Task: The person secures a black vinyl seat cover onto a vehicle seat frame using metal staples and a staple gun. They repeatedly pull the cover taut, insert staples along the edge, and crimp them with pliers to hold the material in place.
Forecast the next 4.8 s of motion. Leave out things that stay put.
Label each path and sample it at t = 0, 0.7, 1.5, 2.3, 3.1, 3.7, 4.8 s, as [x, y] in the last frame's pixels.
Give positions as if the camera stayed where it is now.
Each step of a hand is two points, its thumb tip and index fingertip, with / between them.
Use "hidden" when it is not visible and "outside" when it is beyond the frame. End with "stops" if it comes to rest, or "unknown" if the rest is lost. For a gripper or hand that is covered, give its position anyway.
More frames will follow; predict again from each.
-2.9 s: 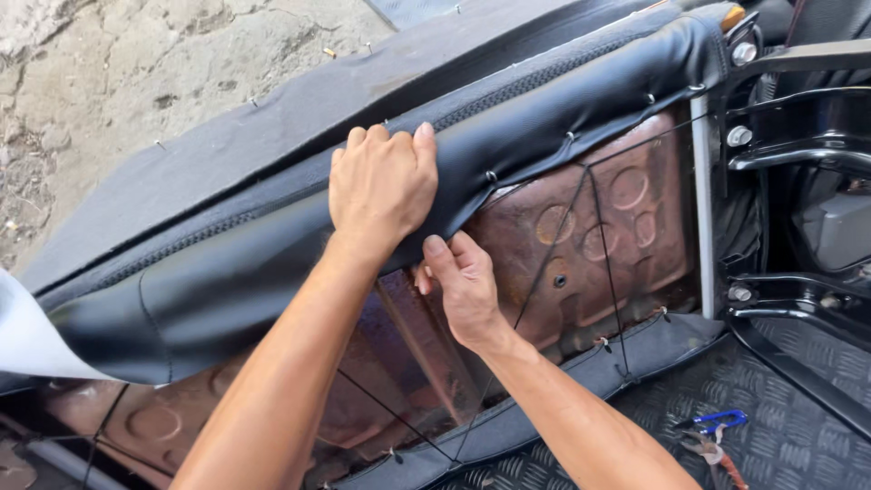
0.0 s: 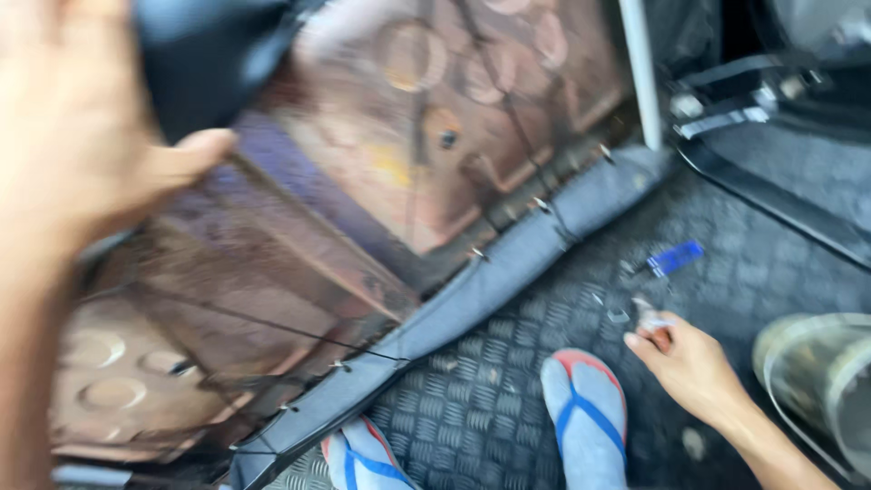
pliers with red and orange wrapped handles: [652, 323] [325, 196] [427, 226] [466, 236] [555, 285] [573, 321] hidden
black vinyl seat cover: [218, 61] outside outside outside outside [146, 94] [163, 78]
small metal ring staple: hidden [355, 201] hidden [380, 200] hidden hidden hidden
left hand: [226, 151]/outside [315, 204]/[341, 194] [267, 126]/[303, 108] [374, 228]/[373, 149] outside outside outside
right hand: [629, 336]/[645, 335] [368, 214]/[371, 202] [473, 250]/[409, 232] [473, 263]/[498, 277] [565, 305]/[573, 285] [549, 314]/[561, 290] [250, 63]/[271, 107]

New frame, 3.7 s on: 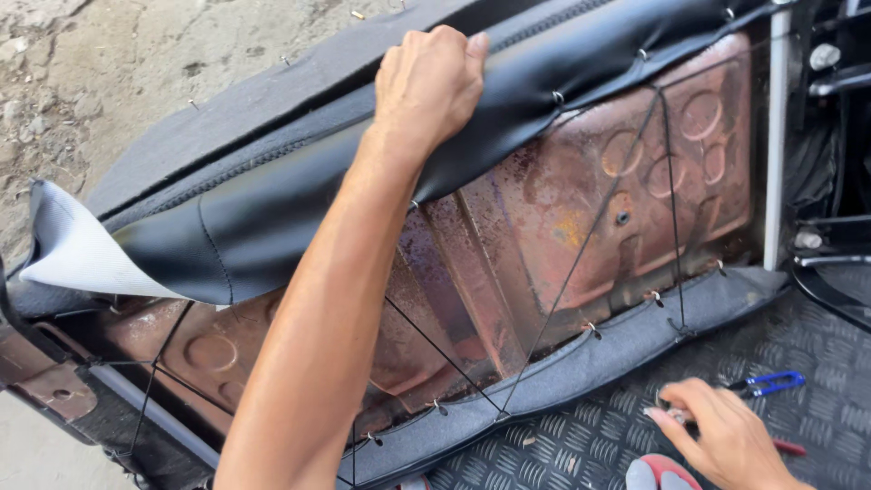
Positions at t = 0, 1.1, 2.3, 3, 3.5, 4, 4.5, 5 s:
pliers with red and orange wrapped handles: [685, 419] hidden [680, 423] [680, 423] [696, 356] [528, 176] [522, 172] [519, 166]
black vinyl seat cover: [456, 143] [479, 135] [496, 124] [489, 125] [497, 123] [491, 123] stops
left hand: [482, 35]/[455, 75] [486, 58]/[462, 91] [474, 169]/[478, 50] [471, 154]/[472, 87] [476, 156]/[479, 81] unknown
right hand: [649, 410]/[663, 389] [501, 140]/[494, 171] [499, 162]/[486, 179] [697, 461]/[717, 413] [720, 395]/[675, 358] [547, 199]/[527, 204] [529, 195]/[524, 204] [518, 189]/[537, 197]

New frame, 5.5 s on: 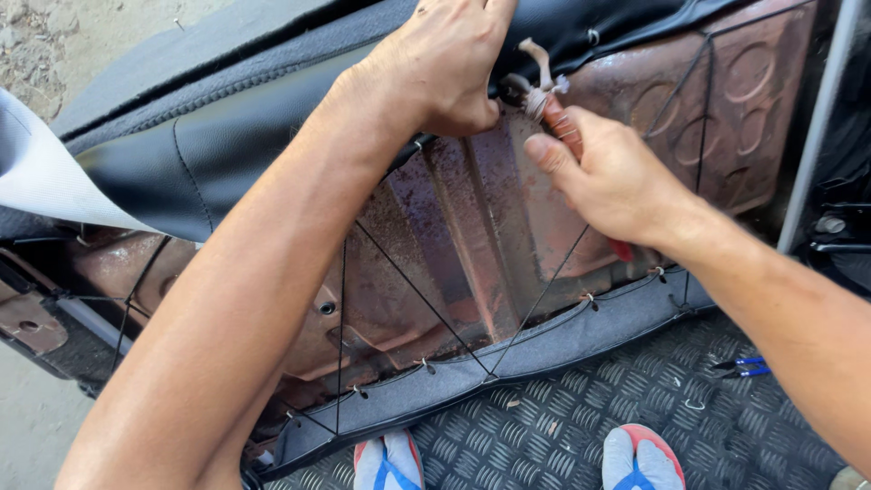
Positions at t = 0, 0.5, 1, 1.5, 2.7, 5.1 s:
pliers with red and orange wrapped handles: [543, 108] [544, 107] [558, 109] [696, 220] [660, 375] hidden
black vinyl seat cover: [510, 57] [507, 53] [509, 53] [509, 46] [474, 75] [262, 145]
left hand: [486, 98]/[505, 5] [488, 97]/outside [490, 104]/outside [493, 109]/outside [467, 412]/[487, 384] unknown
right hand: [532, 142]/[554, 161] [535, 148]/[547, 164] [561, 159]/[596, 185] [688, 257]/[673, 269] [647, 355]/[652, 342] [219, 163]/[199, 130]

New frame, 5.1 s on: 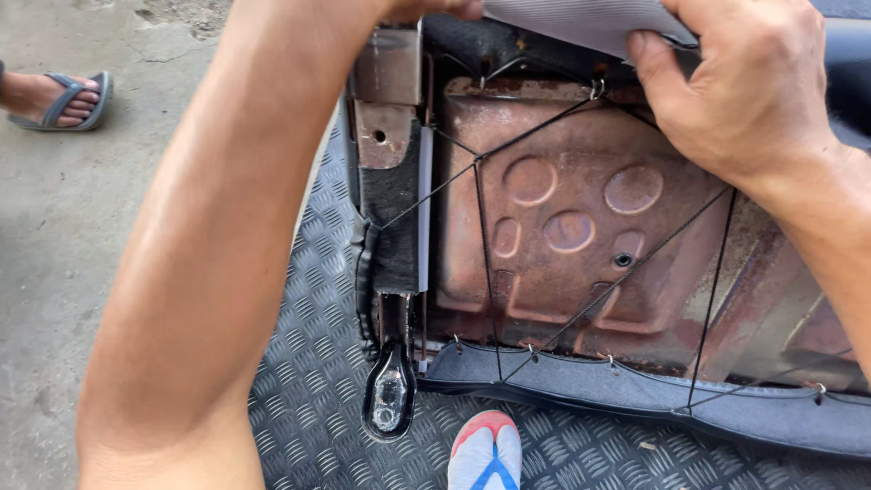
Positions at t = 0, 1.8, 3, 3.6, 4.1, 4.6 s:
black vinyl seat cover: [833, 75] [740, 45] hidden [690, 47] [672, 80] [720, 49]

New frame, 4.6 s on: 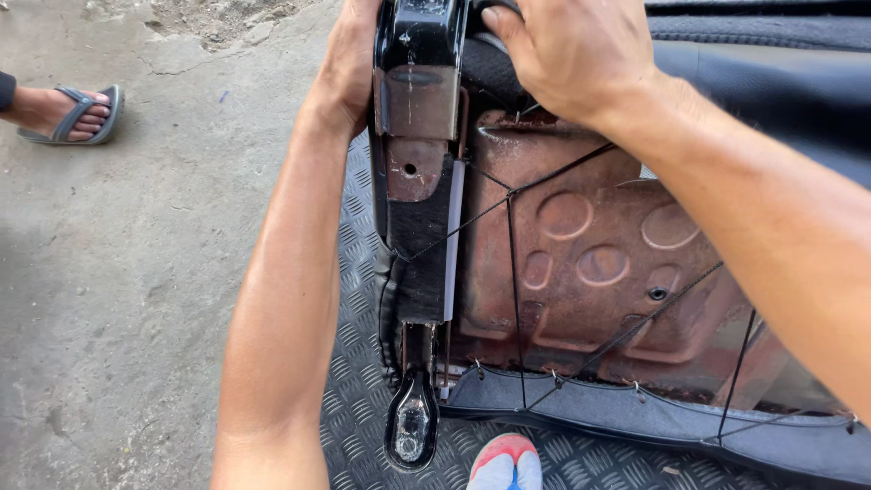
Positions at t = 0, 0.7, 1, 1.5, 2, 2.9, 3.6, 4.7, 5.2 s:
black vinyl seat cover: [776, 95] [752, 69] [732, 63] [741, 57] [824, 83] outside outside outside outside
left hand: outside outside/[442, 21] outside/[432, 23] outside/[429, 14] [406, 27]/[384, 7] [477, 75]/[352, 5] [482, 70]/outside [376, 36]/[439, 81] [391, 73]/[442, 116]
right hand: [483, 22]/[502, 3] [491, 84]/[481, 62] [484, 96]/[486, 44] [485, 89]/[475, 52] [509, 125]/[471, 64] [485, 110]/[513, 50] [489, 161]/[484, 21] [519, 113]/[509, 168] [514, 148]/[489, 191]

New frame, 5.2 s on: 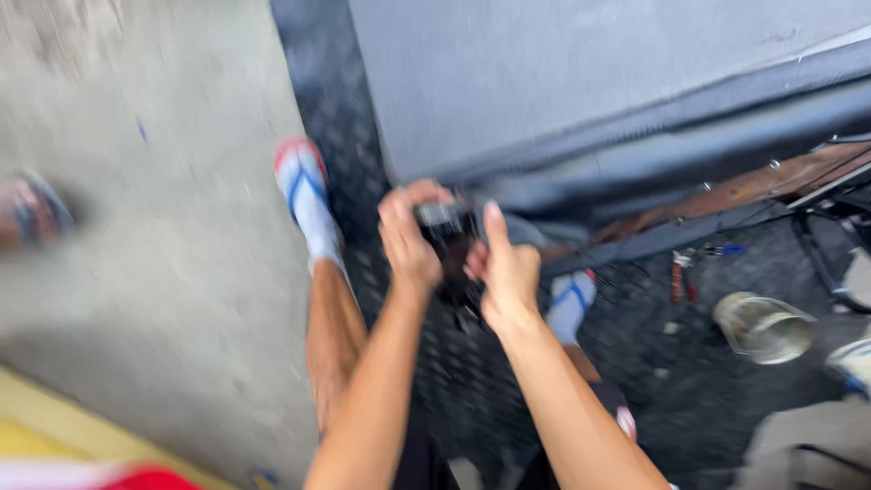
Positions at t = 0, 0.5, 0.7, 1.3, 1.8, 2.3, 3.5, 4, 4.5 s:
black vinyl seat cover: [721, 163] [616, 197] [594, 194] [583, 188] [593, 168] [590, 165] [603, 174] [613, 181] [598, 187]
left hand: [400, 204]/[431, 192] [410, 210]/[432, 208] [405, 209]/[413, 195] [452, 222]/[453, 212] [448, 209]/[449, 200] [444, 216]/[451, 209] [437, 230]/[447, 222] [441, 225]/[446, 217] [433, 226]/[446, 215]
right hand: [490, 210]/[480, 233] [508, 247]/[504, 244] [513, 253]/[512, 248] [549, 204]/[532, 211] [486, 227]/[493, 200] [472, 225]/[477, 212] [492, 242]/[498, 198] [493, 243]/[509, 202] [535, 246]/[548, 244]

